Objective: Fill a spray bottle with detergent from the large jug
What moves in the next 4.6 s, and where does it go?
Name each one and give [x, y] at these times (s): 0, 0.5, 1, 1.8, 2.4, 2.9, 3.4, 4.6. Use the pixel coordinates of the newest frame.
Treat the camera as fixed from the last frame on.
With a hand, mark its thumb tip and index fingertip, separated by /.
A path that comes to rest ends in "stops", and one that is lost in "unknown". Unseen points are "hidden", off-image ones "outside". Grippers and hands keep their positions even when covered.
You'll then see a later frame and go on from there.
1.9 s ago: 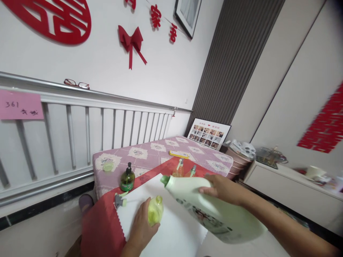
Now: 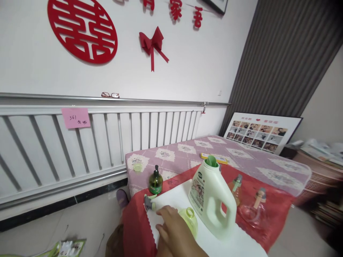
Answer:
gray trigger spray head: [150, 203] [148, 203] [204, 177] [210, 190] [198, 206] [196, 207] [192, 207] [196, 206]
right hand: [162, 224]/[156, 213] [143, 205]/[144, 203] [197, 184]/[195, 179] [210, 198]/[209, 193] [198, 214]/[193, 208] [196, 217]/[190, 208] [193, 219]/[187, 213] [192, 219]/[194, 216]

